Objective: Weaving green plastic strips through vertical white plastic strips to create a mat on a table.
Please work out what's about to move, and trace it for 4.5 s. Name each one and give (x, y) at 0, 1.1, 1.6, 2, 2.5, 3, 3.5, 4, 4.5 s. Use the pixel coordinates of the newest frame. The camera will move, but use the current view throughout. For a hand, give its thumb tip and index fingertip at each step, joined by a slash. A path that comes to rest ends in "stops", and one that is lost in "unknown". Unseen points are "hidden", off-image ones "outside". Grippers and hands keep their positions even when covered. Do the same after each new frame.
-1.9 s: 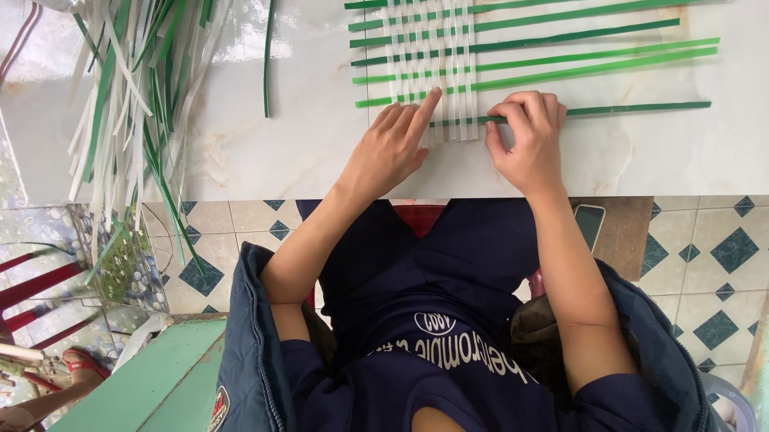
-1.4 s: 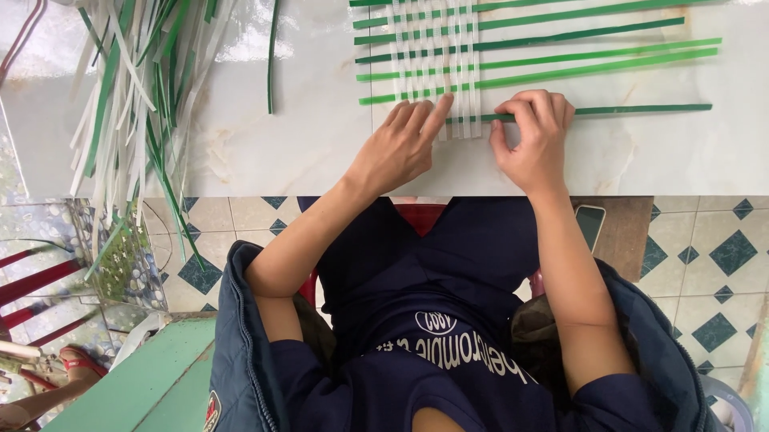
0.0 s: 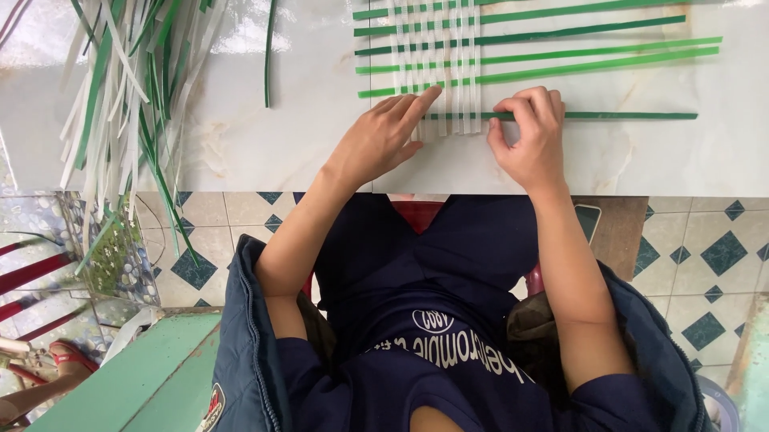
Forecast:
left hand: (412, 142)/(434, 89) (413, 140)/(424, 85) (412, 130)/(430, 85) (409, 128)/(428, 81) (416, 124)/(441, 92) (414, 127)/(440, 93) (414, 130)/(440, 92) (411, 133)/(417, 92) (411, 132)/(414, 95)
right hand: (493, 114)/(500, 112) (495, 116)/(500, 114) (494, 114)/(499, 114) (493, 114)/(498, 113) (492, 113)/(497, 113) (492, 113)/(497, 113) (491, 114)/(497, 113) (470, 118)/(472, 106) (423, 116)/(417, 105)

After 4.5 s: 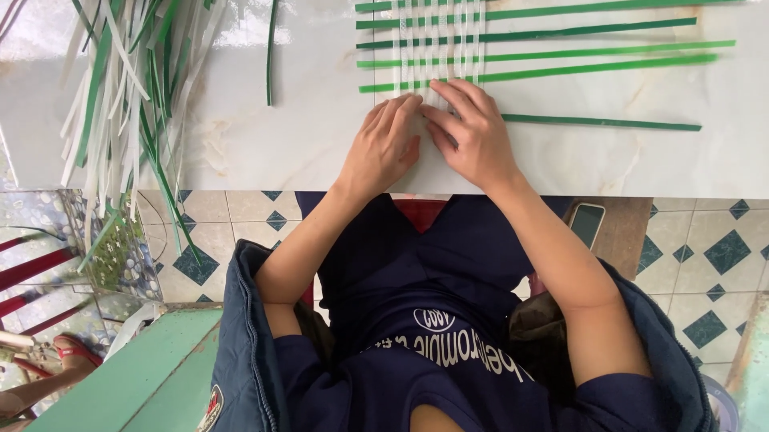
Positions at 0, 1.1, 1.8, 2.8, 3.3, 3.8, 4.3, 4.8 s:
left hand: (414, 135)/(418, 98) (418, 132)/(416, 127) (420, 131)/(417, 131) (406, 120)/(415, 124) (410, 119)/(417, 127) (413, 120)/(421, 124) (417, 118)/(423, 125) (403, 125)/(416, 119)

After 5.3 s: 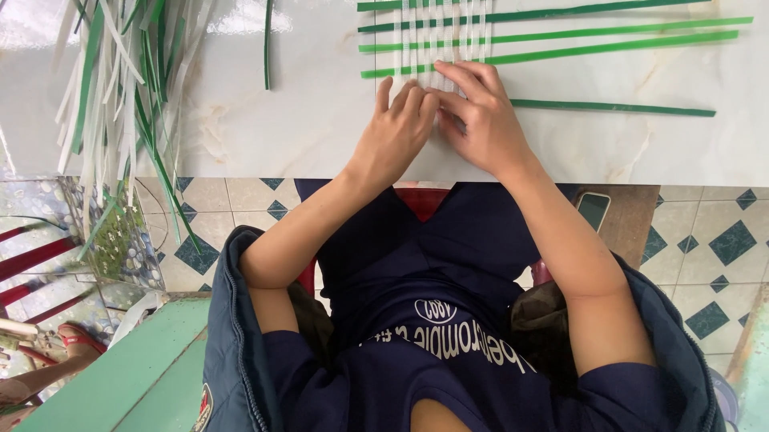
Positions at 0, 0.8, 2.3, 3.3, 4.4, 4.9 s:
right hand: (440, 104)/(428, 93) (438, 107)/(436, 104) (433, 108)/(430, 94) (429, 122)/(430, 96) (426, 121)/(431, 95) (430, 116)/(432, 96)

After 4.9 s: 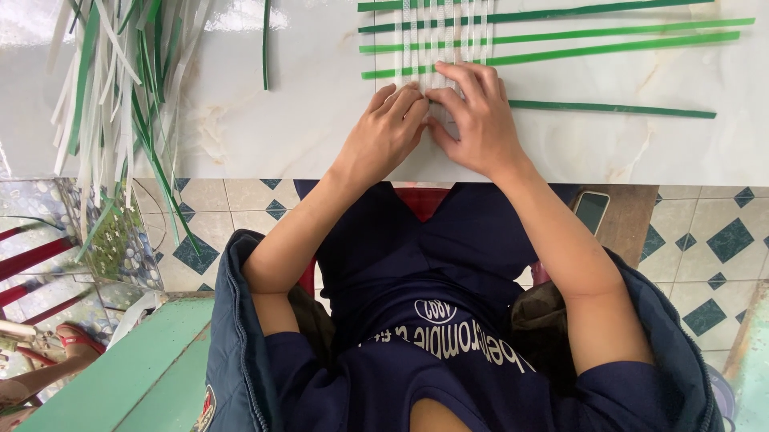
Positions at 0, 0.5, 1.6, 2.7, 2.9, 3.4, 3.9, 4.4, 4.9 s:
dark green plastic strip: (571, 107) (570, 108) (562, 102) (560, 107) (557, 108) (558, 111) (556, 101) stops
left hand: (416, 110)/(420, 109) (422, 116)/(422, 100) (417, 128)/(418, 103) (423, 123)/(418, 111) (425, 123)/(417, 109) (420, 126)/(417, 112) (420, 127)/(421, 96) (417, 134)/(426, 90) (401, 136)/(415, 84)
right hand: (428, 114)/(431, 94) (537, 101)/(537, 82) (533, 99)/(538, 97) (529, 103)/(525, 103) (527, 104)/(525, 103) (512, 109)/(517, 107) (504, 99)/(517, 98) (505, 96)/(514, 95) (511, 97)/(513, 96)

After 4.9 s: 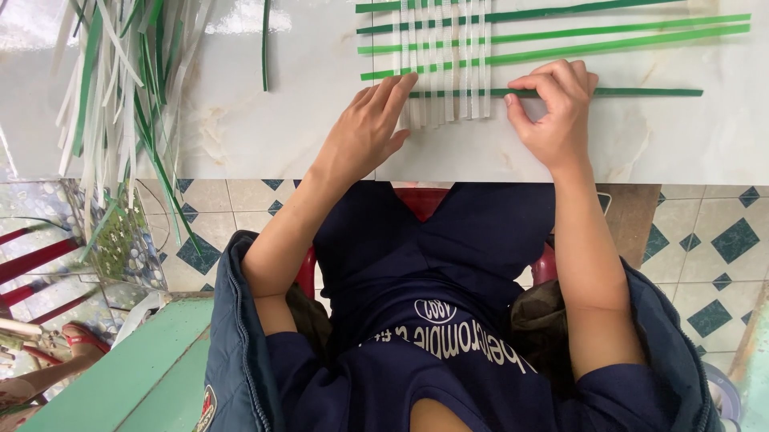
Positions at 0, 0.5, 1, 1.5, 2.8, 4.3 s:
left hand: (401, 132)/(414, 80) (404, 120)/(411, 88) (408, 117)/(413, 92) (413, 123)/(416, 92) stops

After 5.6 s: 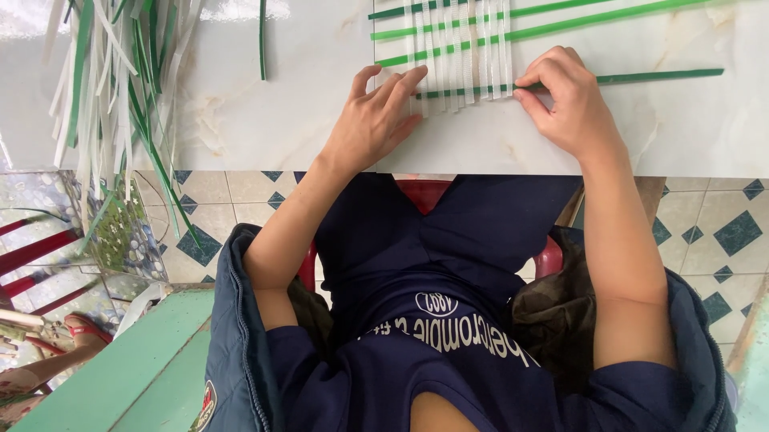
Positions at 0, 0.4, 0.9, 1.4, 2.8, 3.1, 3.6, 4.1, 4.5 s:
dark green plastic strip: (567, 83) (566, 79) (567, 79) (551, 87) (533, 75) (522, 75) (517, 77) (518, 76) (521, 71)
left hand: (415, 108)/(421, 72) (420, 107)/(420, 68) (434, 106)/(430, 51) (491, 86)/(471, 9) (485, 93)/(476, 19) (481, 95)/(474, 21) (402, 62)/(426, 10) (393, 59)/(422, 13) (390, 52)/(423, 6)
right hand: (518, 90)/(525, 87) (519, 85)/(525, 80) (528, 86)/(527, 75) (534, 88)/(540, 82) (517, 70)/(520, 71) (506, 71)/(509, 71) (517, 50)/(517, 0) (510, 56)/(505, 12) (510, 52)/(507, 7)

